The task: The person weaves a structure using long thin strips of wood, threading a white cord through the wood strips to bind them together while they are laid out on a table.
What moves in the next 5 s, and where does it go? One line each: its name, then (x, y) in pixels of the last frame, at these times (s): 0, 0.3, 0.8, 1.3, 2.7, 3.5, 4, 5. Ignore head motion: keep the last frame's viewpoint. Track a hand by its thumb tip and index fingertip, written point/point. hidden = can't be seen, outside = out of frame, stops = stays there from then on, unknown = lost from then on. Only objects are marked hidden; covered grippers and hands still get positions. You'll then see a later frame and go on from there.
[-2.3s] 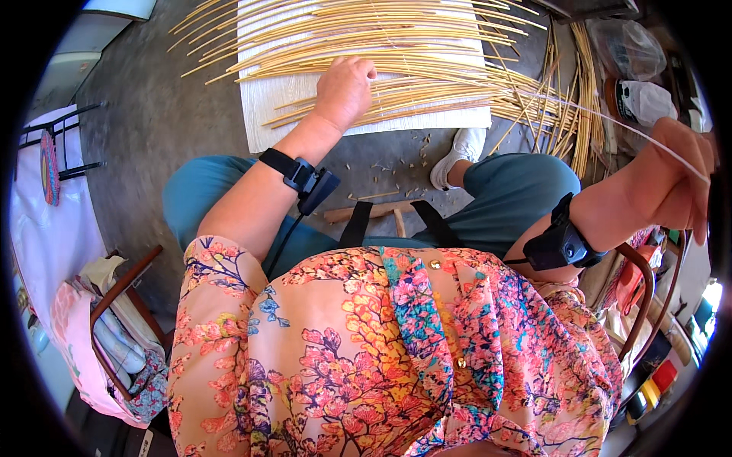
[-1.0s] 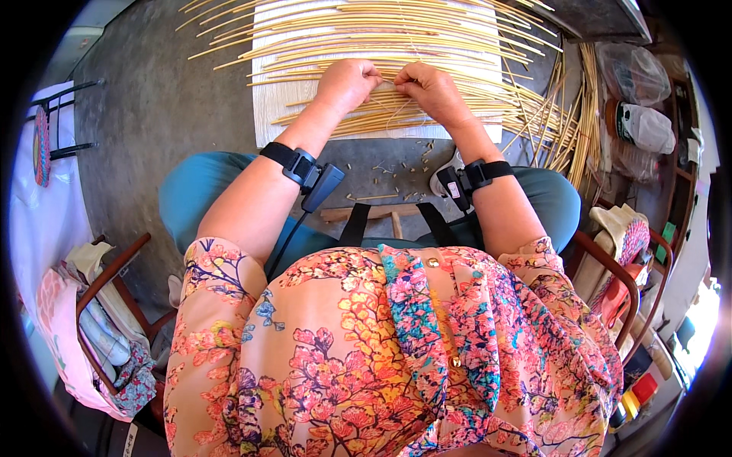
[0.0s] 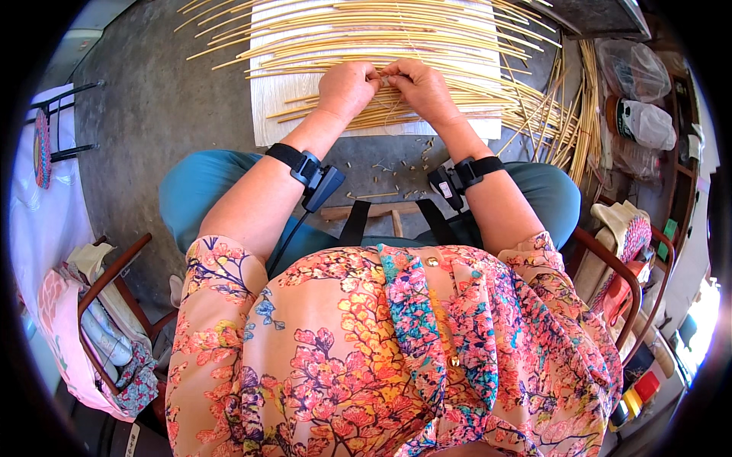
white cord: (391, 105) (393, 106) (393, 103) (409, 109) (554, 93) (555, 99) (555, 89) (437, 99)
left hand: (379, 82)/(373, 82) (380, 83)/(374, 83) (388, 83)/(385, 79) (389, 82)/(383, 81) (372, 74)/(367, 72) (377, 72)/(369, 73) (373, 75)/(369, 75) (366, 69)/(364, 64)
right hand: (390, 77)/(389, 72) (393, 68)/(393, 66) (413, 53)/(411, 57) (445, 42)/(442, 44) (682, 148)/(681, 143) (679, 141)/(680, 134) (687, 156)/(689, 154) (567, 44)/(552, 26)

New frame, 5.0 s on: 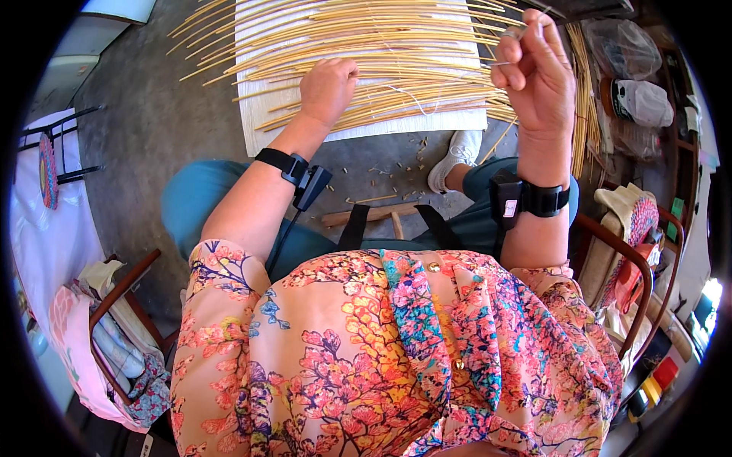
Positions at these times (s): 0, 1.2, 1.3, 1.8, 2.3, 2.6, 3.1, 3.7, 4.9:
white cord: (417, 101) (428, 76) (427, 77) (428, 76) (428, 76) (427, 75) (427, 75) (428, 76) (438, 74)
long thin wooden strip: (366, 74) (369, 85) (369, 85) (368, 86) (368, 86) (368, 85) (367, 85) (367, 85) (373, 89)
left hand: (356, 78)/(353, 73) (359, 79)/(357, 76) (360, 78)/(356, 77) (361, 79)/(355, 79) (361, 81)/(355, 81) (360, 81)/(354, 81) (360, 80)/(354, 81) (359, 82)/(355, 83) (369, 82)/(368, 83)
right hand: (541, 30)/(524, 14) (377, 103)/(376, 103) (376, 102)/(376, 103) (374, 103)/(373, 103) (373, 104)/(373, 104) (374, 104)/(373, 106) (374, 104)/(373, 106) (373, 103)/(372, 105) (379, 94)/(379, 103)

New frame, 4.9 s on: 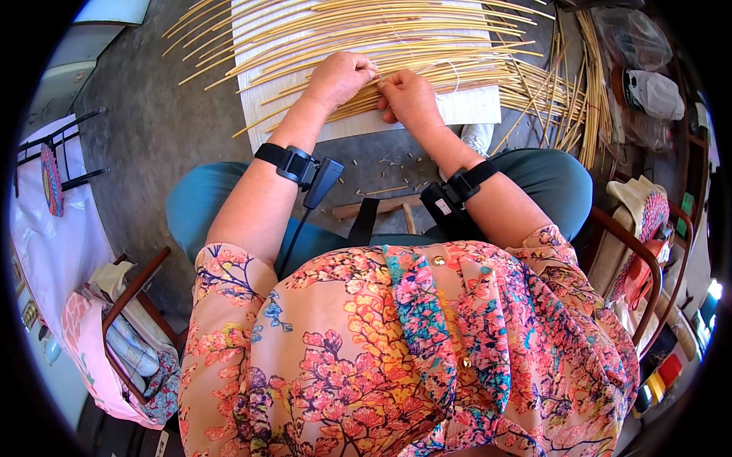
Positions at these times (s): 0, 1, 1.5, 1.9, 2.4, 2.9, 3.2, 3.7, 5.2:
white cord: (444, 62) (447, 65) (446, 63) (444, 60) (445, 71) (434, 93) (433, 92) (443, 72) (442, 68)
long thin wooden strip: (377, 79) (383, 78) (383, 81) (380, 77) (380, 94) (383, 113) (383, 112) (372, 89) (374, 78)
left hand: (373, 72)/(372, 73) (377, 77)/(372, 74) (375, 74)/(368, 73) (372, 70)/(365, 69) (373, 100)/(373, 93) (375, 123)/(375, 111) (375, 122)/(373, 111) (364, 88)/(361, 85) (371, 74)/(364, 78)
right hand: (384, 84)/(385, 93) (388, 82)/(395, 86) (394, 84)/(388, 86) (393, 80)/(387, 78) (392, 83)/(384, 96) (403, 101)/(395, 110) (402, 99)/(394, 110) (397, 89)/(391, 95) (376, 82)/(381, 85)

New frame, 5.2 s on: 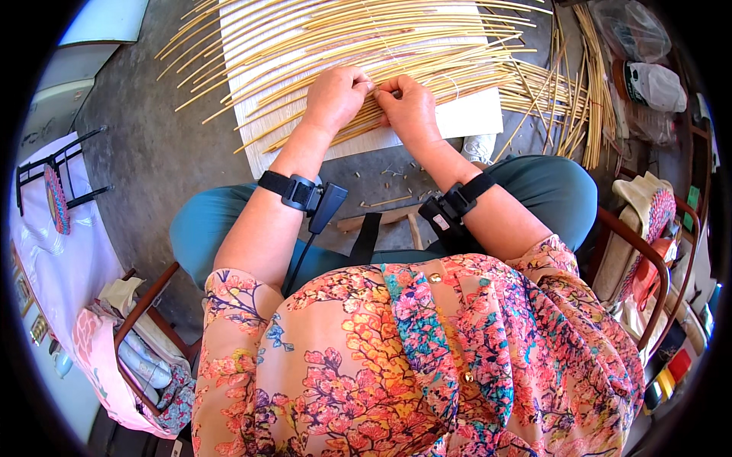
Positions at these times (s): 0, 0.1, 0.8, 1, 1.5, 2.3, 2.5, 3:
right hand: (377, 92)/(382, 95) (379, 92)/(382, 96) (385, 93)/(388, 99) (386, 97)/(387, 105) (383, 99)/(384, 104) (381, 105)/(381, 111) stops

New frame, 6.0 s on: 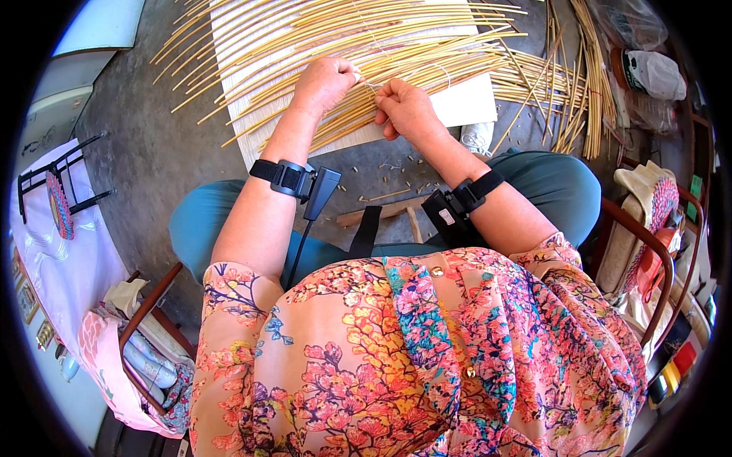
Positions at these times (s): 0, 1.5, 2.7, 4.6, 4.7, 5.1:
white cord: (432, 65) (430, 64) (381, 100) hidden (485, 58) (485, 159)

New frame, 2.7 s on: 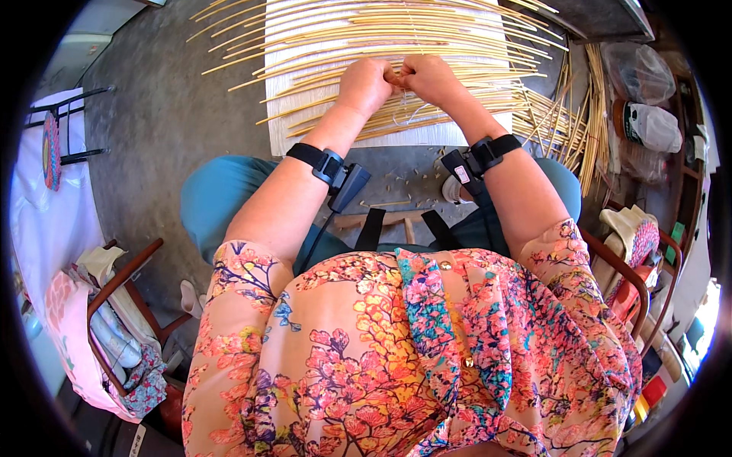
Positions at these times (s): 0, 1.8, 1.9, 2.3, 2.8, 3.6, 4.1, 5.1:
white cord: (404, 112) hidden (533, 93) (544, 162) (393, 125) (388, 116) (412, 122) (425, 87)
left hand: (397, 90)/(391, 82) (383, 88)/(388, 91) (381, 86)/(385, 88) (399, 92)/(380, 93) (384, 91)/(378, 90) (391, 88)/(386, 85) (390, 91)/(389, 87) (392, 89)/(387, 94)

